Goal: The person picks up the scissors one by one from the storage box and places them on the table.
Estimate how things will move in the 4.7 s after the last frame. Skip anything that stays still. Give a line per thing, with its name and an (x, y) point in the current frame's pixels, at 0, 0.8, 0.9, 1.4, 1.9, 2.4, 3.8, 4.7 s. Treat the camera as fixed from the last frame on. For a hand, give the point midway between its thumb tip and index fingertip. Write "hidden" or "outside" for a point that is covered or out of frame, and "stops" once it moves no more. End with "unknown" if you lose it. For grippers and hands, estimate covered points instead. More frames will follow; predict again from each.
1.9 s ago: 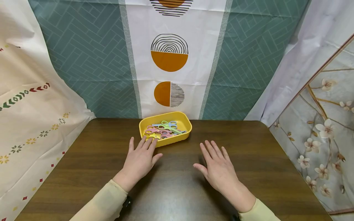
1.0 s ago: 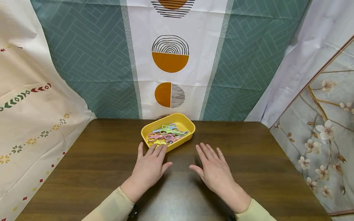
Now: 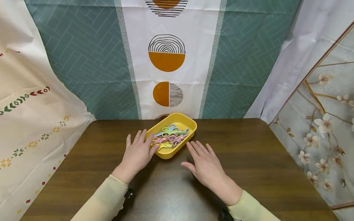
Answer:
yellow plastic storage box: (171, 135) (172, 138) (172, 138) (173, 141) stops
light pink scissors: (178, 139) (182, 140) (182, 140) (183, 142) (184, 141) (183, 140) (184, 135) (185, 135)
left hand: (154, 141) (155, 150) (156, 152) (161, 160) (165, 162) (165, 165) (163, 167) (163, 167)
right hand: (184, 154) (176, 157) (177, 158) (180, 156) (186, 153) (188, 154) (175, 147) (178, 147)

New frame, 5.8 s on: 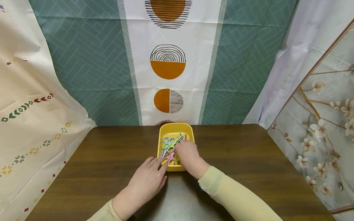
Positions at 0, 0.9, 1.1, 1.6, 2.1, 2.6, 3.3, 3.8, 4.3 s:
light pink scissors: (185, 139) (182, 141) (183, 141) (186, 140) (195, 138) (205, 140) (209, 146) (210, 148) (210, 149)
right hand: (178, 151) (181, 146) (183, 144) (185, 143) (195, 142) (206, 143) (209, 151) (209, 156) (209, 159)

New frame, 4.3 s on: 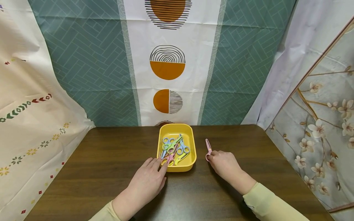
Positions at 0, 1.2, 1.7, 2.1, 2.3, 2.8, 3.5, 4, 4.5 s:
light pink scissors: (209, 149) (212, 149) (222, 144) (231, 142) (233, 142) (239, 140) (250, 138) (254, 136) (255, 136)
right hand: (208, 160) (206, 165) (217, 158) (225, 155) (228, 154) (234, 151) (244, 149) (250, 147) (253, 148)

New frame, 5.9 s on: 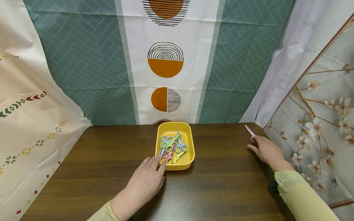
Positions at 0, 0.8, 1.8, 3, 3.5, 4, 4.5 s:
right hand: (249, 142) (227, 140) (195, 145) (176, 149) stops

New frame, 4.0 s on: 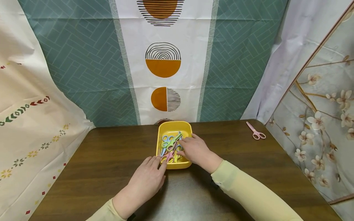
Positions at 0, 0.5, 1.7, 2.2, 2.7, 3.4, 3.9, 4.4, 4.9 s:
light blue scissors: (180, 146) (180, 146) (180, 139) (180, 138) stops

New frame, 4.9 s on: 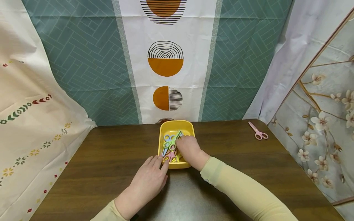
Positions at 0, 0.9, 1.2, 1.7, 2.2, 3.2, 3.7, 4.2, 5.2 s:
light blue scissors: (181, 135) (180, 134) (181, 134) (182, 134) (184, 133) (199, 133) (208, 138) (212, 142) (214, 146)
right hand: (179, 146) (178, 140) (179, 141) (182, 137) (185, 136) (201, 136) (210, 140) (214, 144) (215, 156)

